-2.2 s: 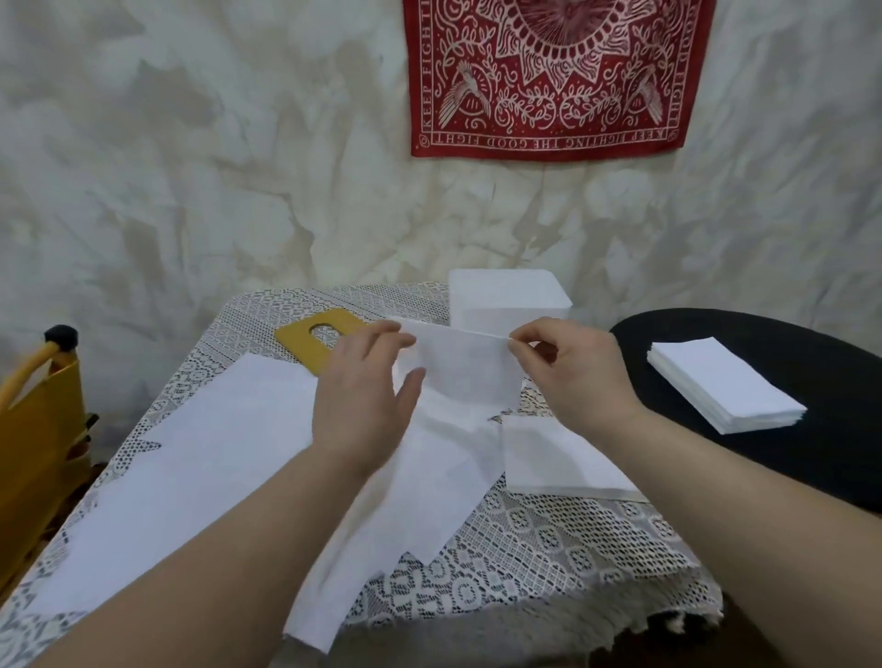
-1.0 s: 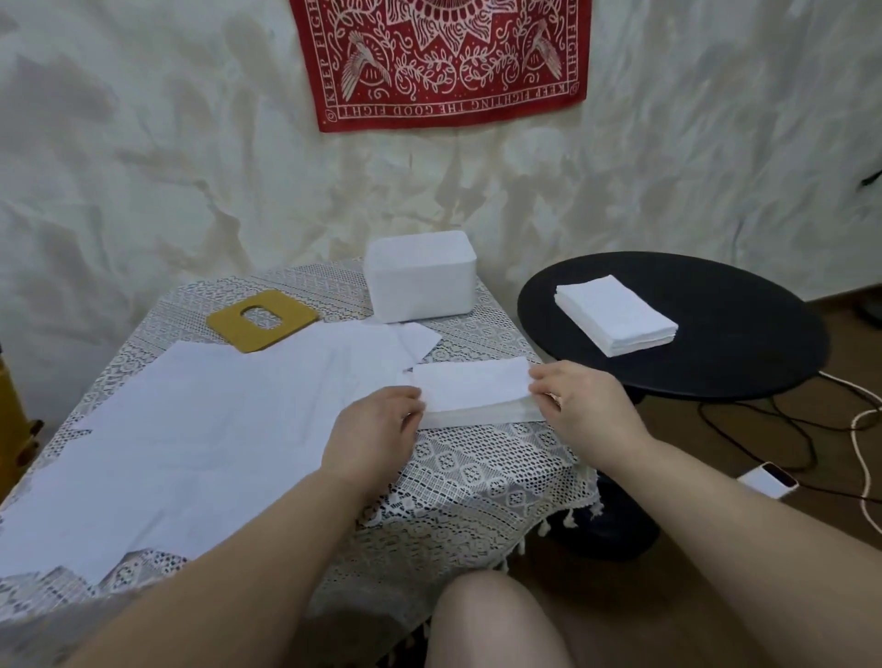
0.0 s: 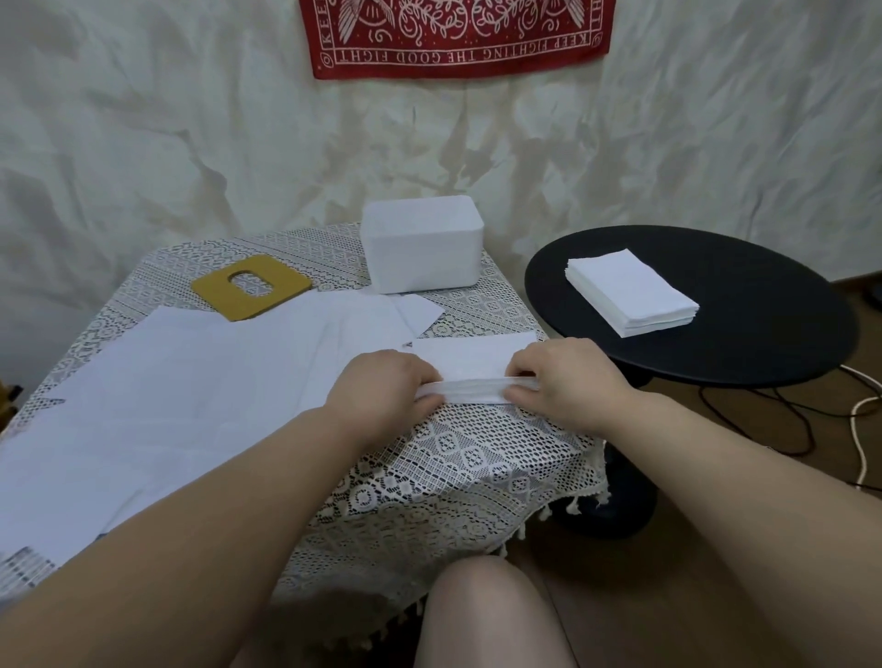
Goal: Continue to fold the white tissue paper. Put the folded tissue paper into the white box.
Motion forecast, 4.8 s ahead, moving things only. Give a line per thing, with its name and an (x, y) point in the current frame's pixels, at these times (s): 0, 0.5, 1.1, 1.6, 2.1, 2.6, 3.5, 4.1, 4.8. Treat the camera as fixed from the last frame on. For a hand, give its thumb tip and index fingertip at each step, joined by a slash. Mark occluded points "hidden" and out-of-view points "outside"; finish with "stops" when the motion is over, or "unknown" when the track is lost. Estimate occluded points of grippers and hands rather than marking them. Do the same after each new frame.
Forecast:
white plastic box: (423, 244) (423, 244) (423, 244) (423, 244) (423, 244) (423, 244) (423, 244) (418, 211) (426, 231)
small stack of folded tissues: (475, 369) (469, 346) (450, 347) (445, 352) (448, 350) (446, 356) (442, 324) (466, 264) (464, 260)
left hand: (445, 387)/(437, 389) (424, 316)/(381, 310) (441, 325)/(440, 300) (406, 324)/(409, 297) (414, 315)/(418, 299) (413, 314)/(412, 296) (386, 265)/(398, 282) (365, 216)/(358, 186) (381, 287)/(383, 285)
right hand: (498, 384)/(505, 374) (498, 361)/(516, 367) (468, 322)/(486, 260) (468, 323)/(448, 297) (467, 331)/(451, 300) (471, 333)/(457, 300) (460, 313)/(467, 299) (512, 256)/(500, 240) (498, 254)/(490, 238)

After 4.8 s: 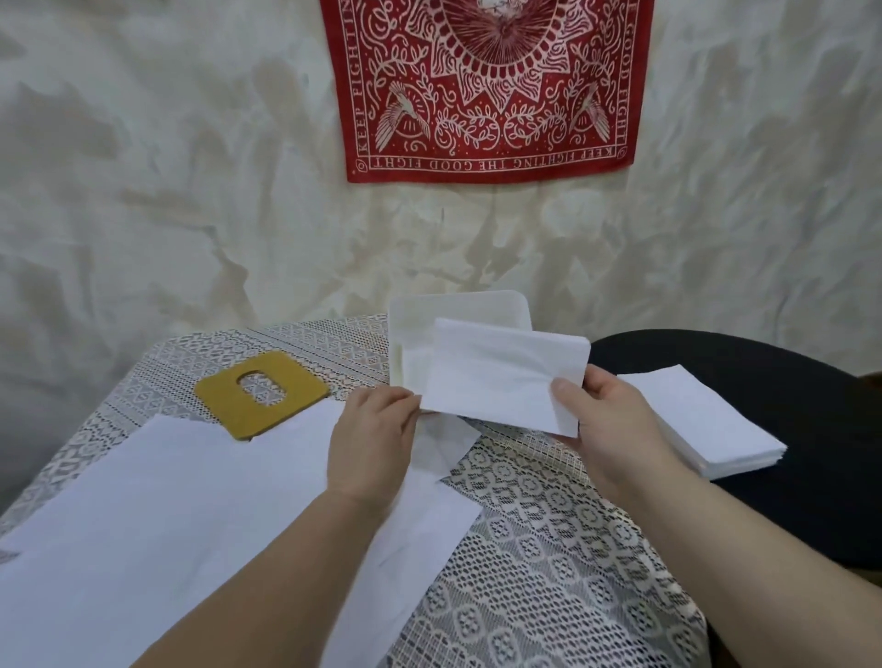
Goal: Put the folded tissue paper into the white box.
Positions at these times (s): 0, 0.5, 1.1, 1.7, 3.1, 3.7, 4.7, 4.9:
small stack of folded tissues: (504, 376) (462, 347) (454, 358) (434, 362) (447, 364) hidden hidden hidden
left hand: (412, 408)/(414, 404) (422, 404)/(422, 401) (421, 404)/(422, 401) (419, 404)/(421, 404) (419, 404)/(419, 393) (423, 410)/(419, 374) (324, 535)/(312, 469) (332, 610)/(307, 495)
right hand: (552, 382)/(543, 364) (512, 343)/(498, 329) (491, 351)/(494, 329) (417, 397)/(424, 323) (436, 378)/(434, 353) (461, 409)/(456, 352) (395, 526)/(397, 464) (346, 568)/(354, 488)

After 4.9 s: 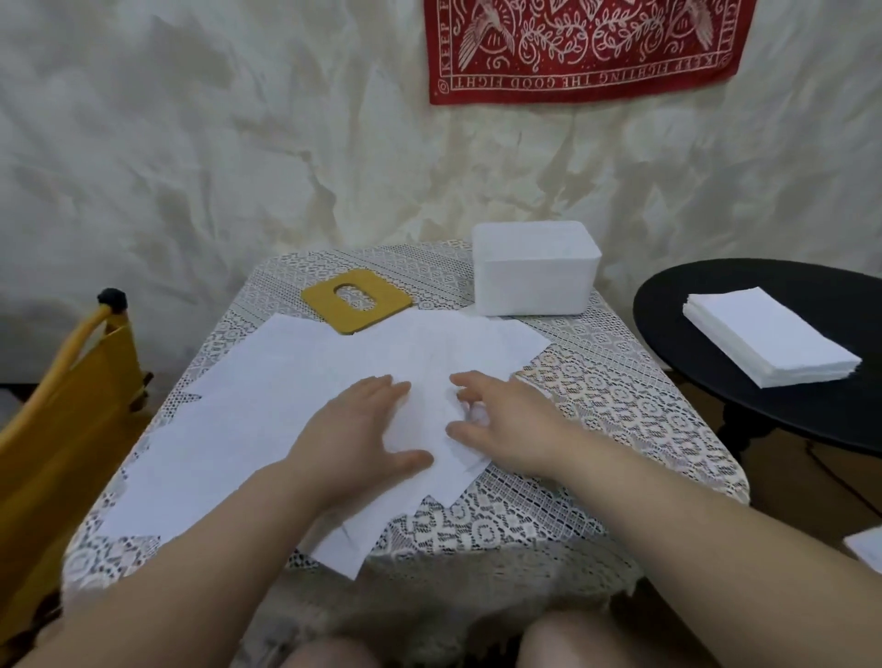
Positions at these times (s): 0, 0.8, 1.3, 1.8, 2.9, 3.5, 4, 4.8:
white tissue sheet: (430, 406) (499, 374) (561, 439) (602, 431) (644, 434) (625, 437) (642, 456) (642, 456)
white tissue sheet: hidden hidden hidden hidden hidden hidden (470, 406) (398, 408)
left hand: (434, 447)/(410, 369) (439, 376)/(443, 357) (512, 345)/(527, 356) (542, 344)/(554, 300) (549, 435)/(554, 434) (553, 440)/(559, 407) (445, 426)/(436, 370) (357, 418)/(351, 393)
right hand: (444, 421)/(447, 367) (545, 340)/(550, 365) (554, 357)/(567, 304) (571, 371)/(567, 376) (671, 457)/(670, 474) (639, 452)/(644, 463) (520, 429)/(514, 386) (445, 414)/(437, 418)

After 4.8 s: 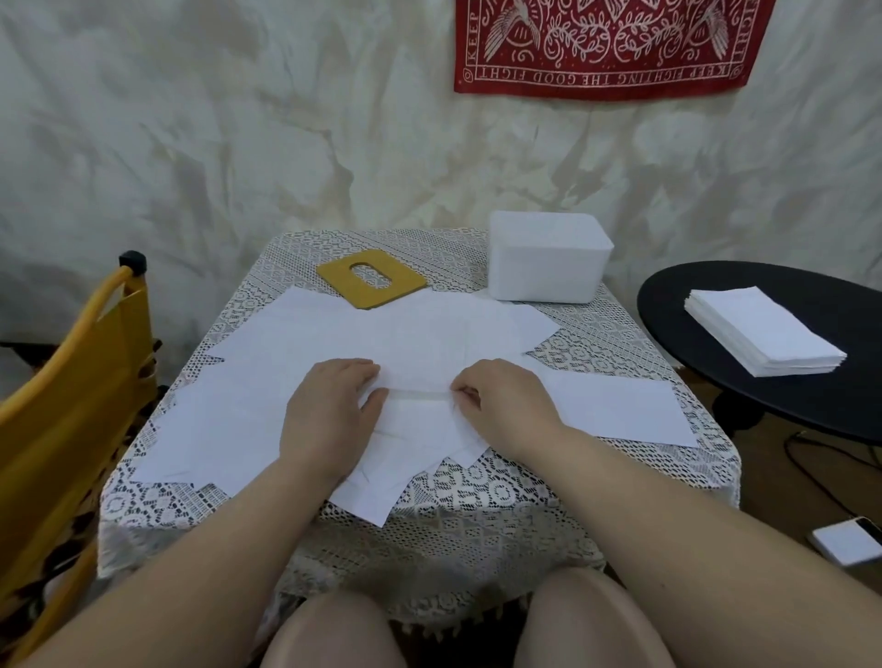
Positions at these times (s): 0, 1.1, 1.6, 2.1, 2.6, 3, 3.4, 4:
white tissue sheet: (416, 379) (523, 375) (572, 392) (601, 374) (638, 382) (678, 333) (649, 407) (654, 414)
left hand: (378, 386)/(372, 363) (500, 307)/(508, 317) (530, 323)/(535, 325) (549, 310)/(548, 320) (550, 323)/(555, 324) (564, 301)/(568, 303) (556, 416)/(559, 407) (564, 427)/(561, 418)
right hand: (463, 385)/(454, 389) (511, 344)/(509, 330) (561, 347)/(557, 344) (588, 369)/(587, 322) (644, 354)/(646, 357) (716, 297)/(702, 298) (681, 435)/(679, 446) (677, 444)/(669, 440)

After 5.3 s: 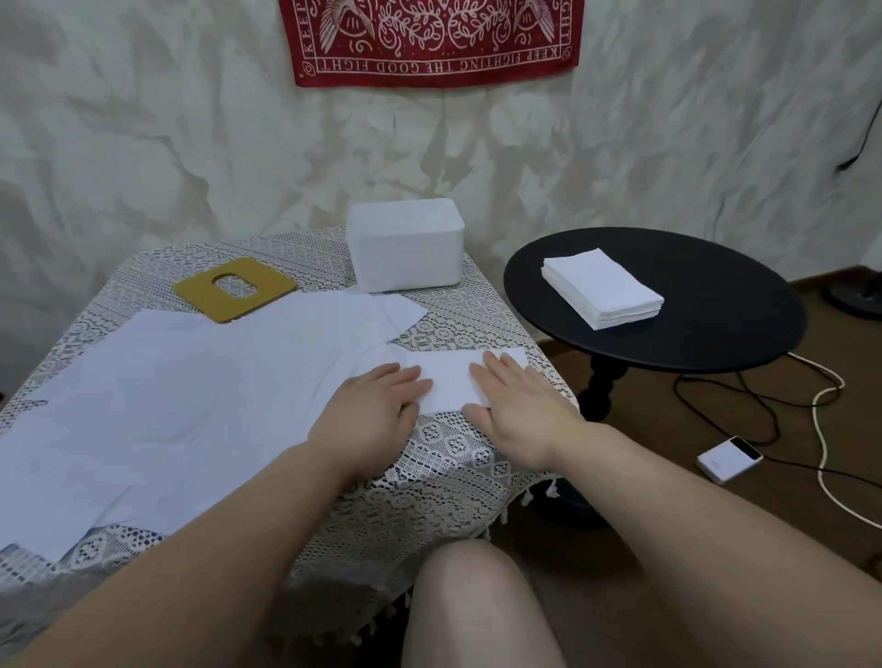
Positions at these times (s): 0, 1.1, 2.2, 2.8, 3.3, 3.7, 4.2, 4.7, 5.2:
white tissue sheet: (458, 379) (395, 400) (395, 400) (395, 400) (395, 400) (395, 400) (395, 400) (395, 400) hidden
white tissue sheet: hidden (272, 419) (338, 343) (354, 383) (420, 374) (458, 373) (469, 300) (469, 374) (467, 379)
left hand: (417, 397)/(433, 372) (250, 441)/(249, 410) (296, 350)/(307, 358) (335, 328)/(340, 333) (395, 321)/(405, 293) (401, 307)/(409, 323) (400, 288)/(405, 287) (411, 407)/(417, 403) (426, 407)/(414, 380)
right hand: (465, 401)/(472, 356) (299, 447)/(304, 406) (387, 280)/(403, 276) (374, 352)/(369, 356) (443, 332)/(435, 341) (488, 344)/(489, 340) (531, 276)/(525, 279) (531, 396)/(524, 400) (519, 405)/(522, 375)

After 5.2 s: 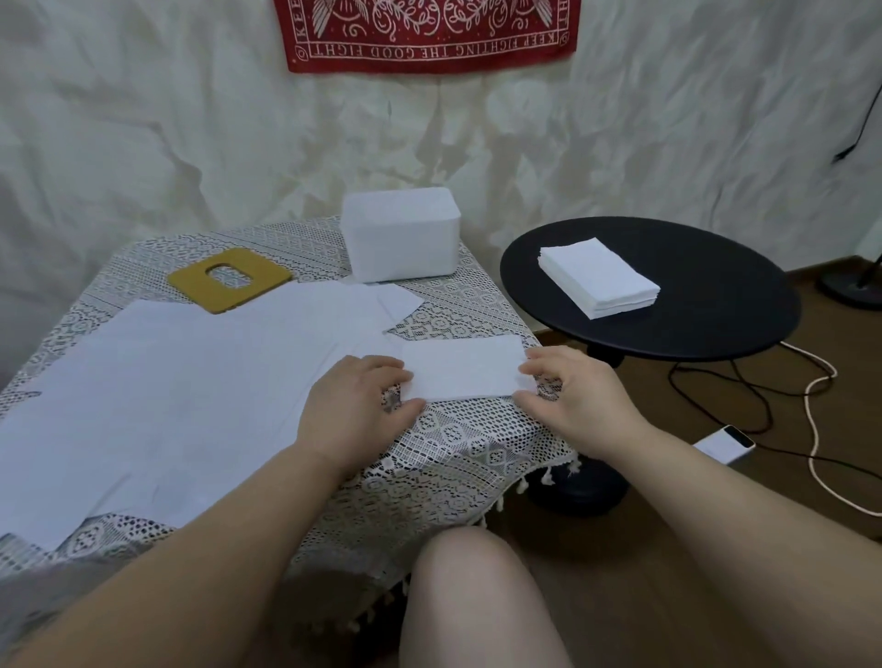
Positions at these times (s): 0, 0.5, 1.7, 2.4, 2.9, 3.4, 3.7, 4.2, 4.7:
white tissue sheet: (463, 368) (467, 367) (454, 365) (450, 367) (435, 377) stops
white tissue sheet: hidden hidden hidden hidden (316, 394) (297, 404) (311, 409) (310, 393) (309, 403)
left hand: (422, 395)/(410, 370) (425, 394)/(407, 366) (409, 387)/(415, 382) (427, 408)/(419, 359) (280, 399)/(265, 364) (257, 403)/(258, 403) (293, 427)/(300, 437) (268, 404)/(257, 416) (300, 418)/(294, 384)
right hand: (514, 393)/(518, 364) (512, 387)/(524, 359) (449, 408)/(463, 350) (463, 400)/(489, 345) (356, 404)/(365, 360) (326, 413)/(322, 378) (344, 411)/(328, 360) (360, 343)/(353, 304) (339, 393)/(339, 371)

